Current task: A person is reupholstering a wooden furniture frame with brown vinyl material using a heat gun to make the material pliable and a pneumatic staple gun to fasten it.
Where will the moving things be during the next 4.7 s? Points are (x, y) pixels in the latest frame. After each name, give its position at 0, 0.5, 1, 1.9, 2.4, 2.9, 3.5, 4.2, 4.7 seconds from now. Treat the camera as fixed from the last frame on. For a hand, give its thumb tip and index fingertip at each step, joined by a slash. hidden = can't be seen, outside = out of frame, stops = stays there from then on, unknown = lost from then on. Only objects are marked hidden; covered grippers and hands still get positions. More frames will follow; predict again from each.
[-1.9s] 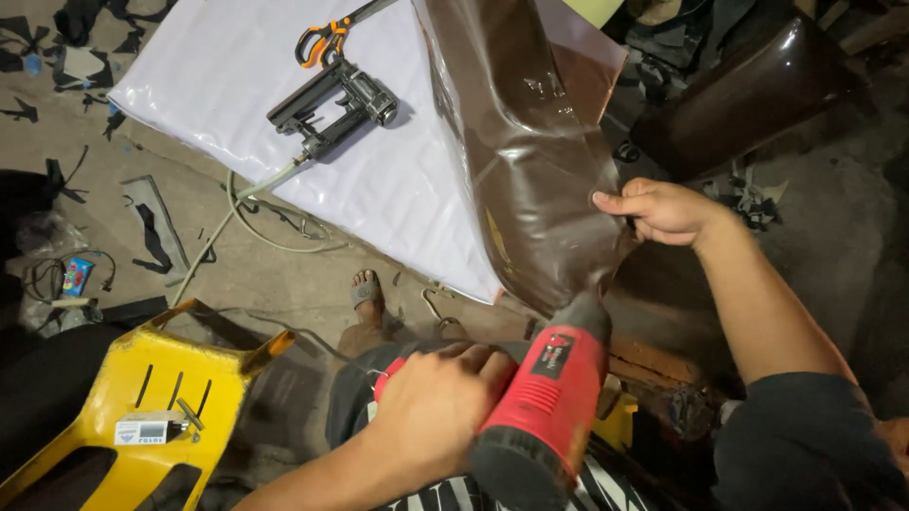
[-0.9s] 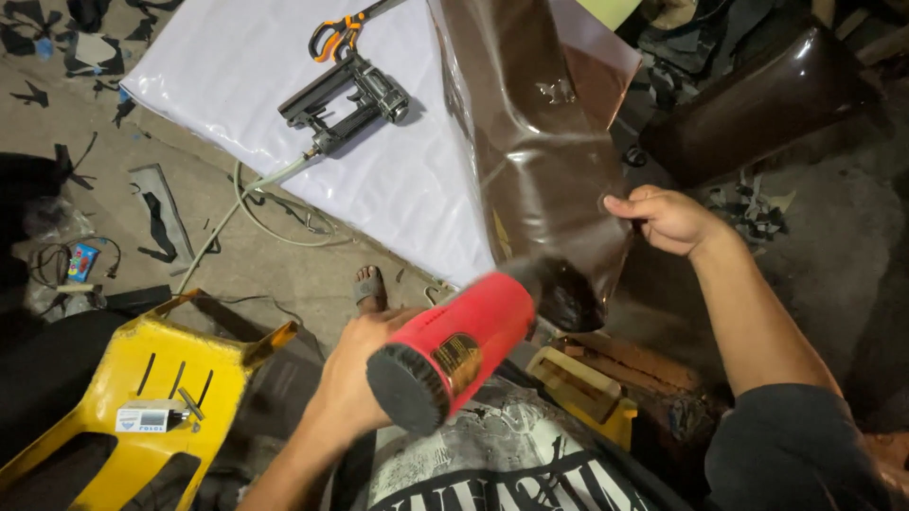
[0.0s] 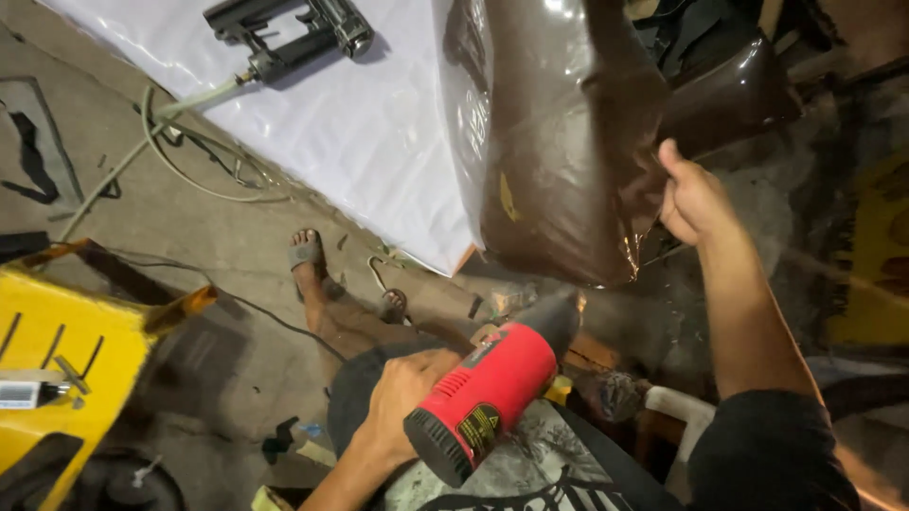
red heat gun: (490, 386) (457, 372) (448, 355) (430, 320) (477, 321) (388, 284) outside outside outside
wooden frame covered in brown vinyl: (561, 92) (572, 110) (579, 118) (571, 85) (581, 71) (561, 74) (523, 100) (511, 87) outside
left hand: (458, 381)/(440, 391) (444, 381)/(441, 380) (453, 367)/(445, 344) (418, 347)/(394, 336) (426, 333)/(428, 326) (321, 252)/(305, 223) outside outside (572, 144)/(631, 84)
right hand: (664, 144)/(632, 148) (661, 154)/(681, 197) (686, 139)/(685, 162) (651, 152)/(646, 189) (629, 157)/(663, 190) (618, 163)/(637, 204) (599, 198)/(584, 231) (583, 197)/(574, 231) (564, 183)/(576, 182)

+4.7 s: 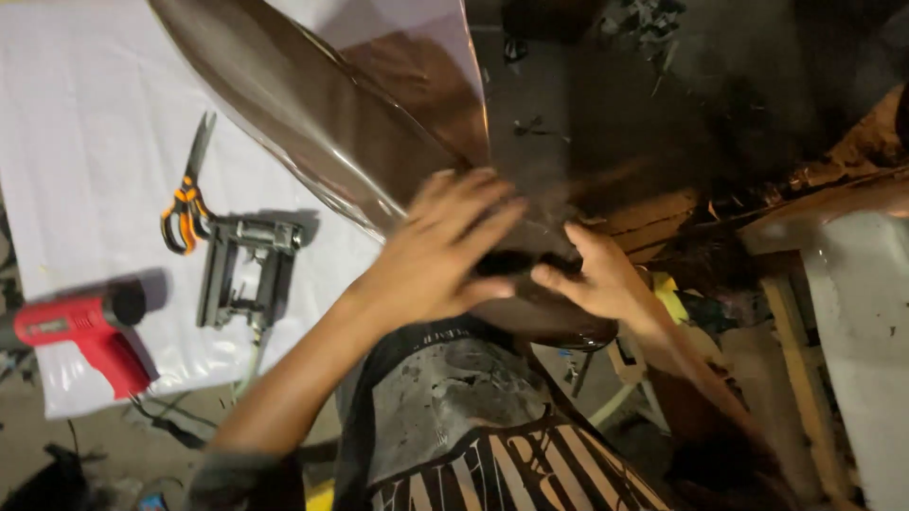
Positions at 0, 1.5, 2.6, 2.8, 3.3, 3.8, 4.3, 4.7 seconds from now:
wooden frame covered in brown vinyl: (391, 149) (440, 185) (434, 156) (436, 154) (415, 153) (425, 170) (443, 176) (441, 115)
left hand: (519, 293)/(522, 204) (557, 230)/(540, 211) (549, 195)/(537, 199) (544, 194)/(532, 199) (536, 188)/(541, 190) (515, 194)/(512, 202) (429, 255)/(403, 264) (414, 209)/(405, 203)
right hand: (535, 271)/(541, 235) (581, 246)/(606, 265) (561, 255)/(582, 268) (583, 229)/(549, 227) (564, 249)/(559, 230) (545, 247)/(552, 275) (545, 218)/(544, 227) (549, 138)/(538, 144)

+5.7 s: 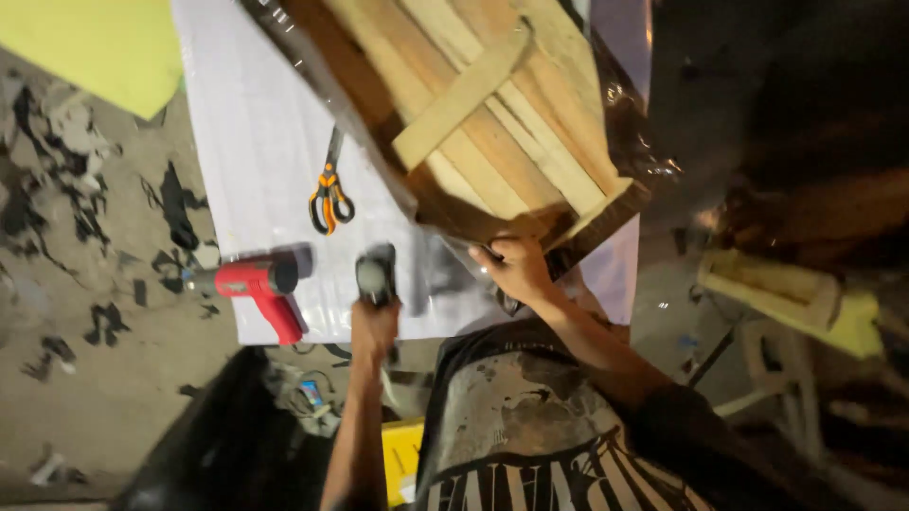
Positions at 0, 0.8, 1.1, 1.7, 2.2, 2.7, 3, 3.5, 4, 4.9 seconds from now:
wooden frame covered in brown vinyl: (469, 92) (463, 107) (459, 105) (471, 104) (476, 143) (594, 199) (577, 188) (550, 211) (562, 223) (471, 143)
black pneumatic staple gun: (376, 278) (470, 318) (477, 324) (409, 295) (430, 314) (430, 314) (430, 314) (430, 314) (430, 314) (425, 298)
left hand: (394, 303)/(392, 311) (478, 355)/(468, 350) (482, 363)/(474, 360) (434, 302)/(404, 278) (554, 272)/(561, 246) (797, 314)/(752, 268) (843, 320)/(768, 279) (738, 311)/(734, 304) (744, 346)/(719, 317) (461, 308)/(418, 279)
right hand: (471, 248)/(497, 265) (470, 252)/(496, 265) (467, 253)/(495, 264) (497, 280)/(510, 265) (638, 245)/(650, 226) (788, 317)/(825, 307) (767, 309)/(762, 303) (731, 325)/(728, 322) (787, 394)/(749, 378) (589, 278)/(627, 252)

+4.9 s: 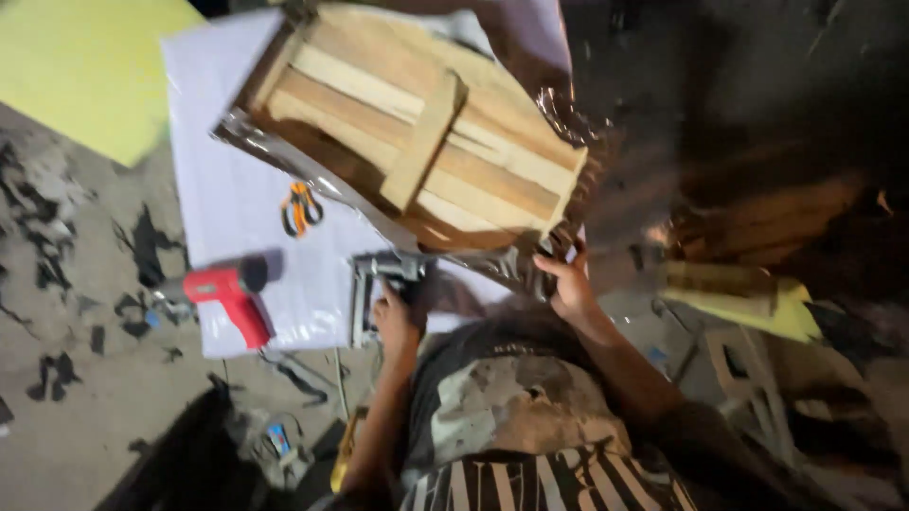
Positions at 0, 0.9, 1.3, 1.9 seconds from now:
wooden frame covered in brown vinyl: (419, 139) (441, 156) (441, 158) (428, 173)
black pneumatic staple gun: (386, 291) (529, 327) (533, 334) (550, 331)
left hand: (424, 307)/(381, 280) (558, 355)/(525, 357) (563, 354)/(531, 364) (568, 355)/(550, 350)
right hand: (533, 253)/(567, 232) (537, 275)/(553, 267) (536, 269)/(561, 267) (536, 278)/(571, 276)

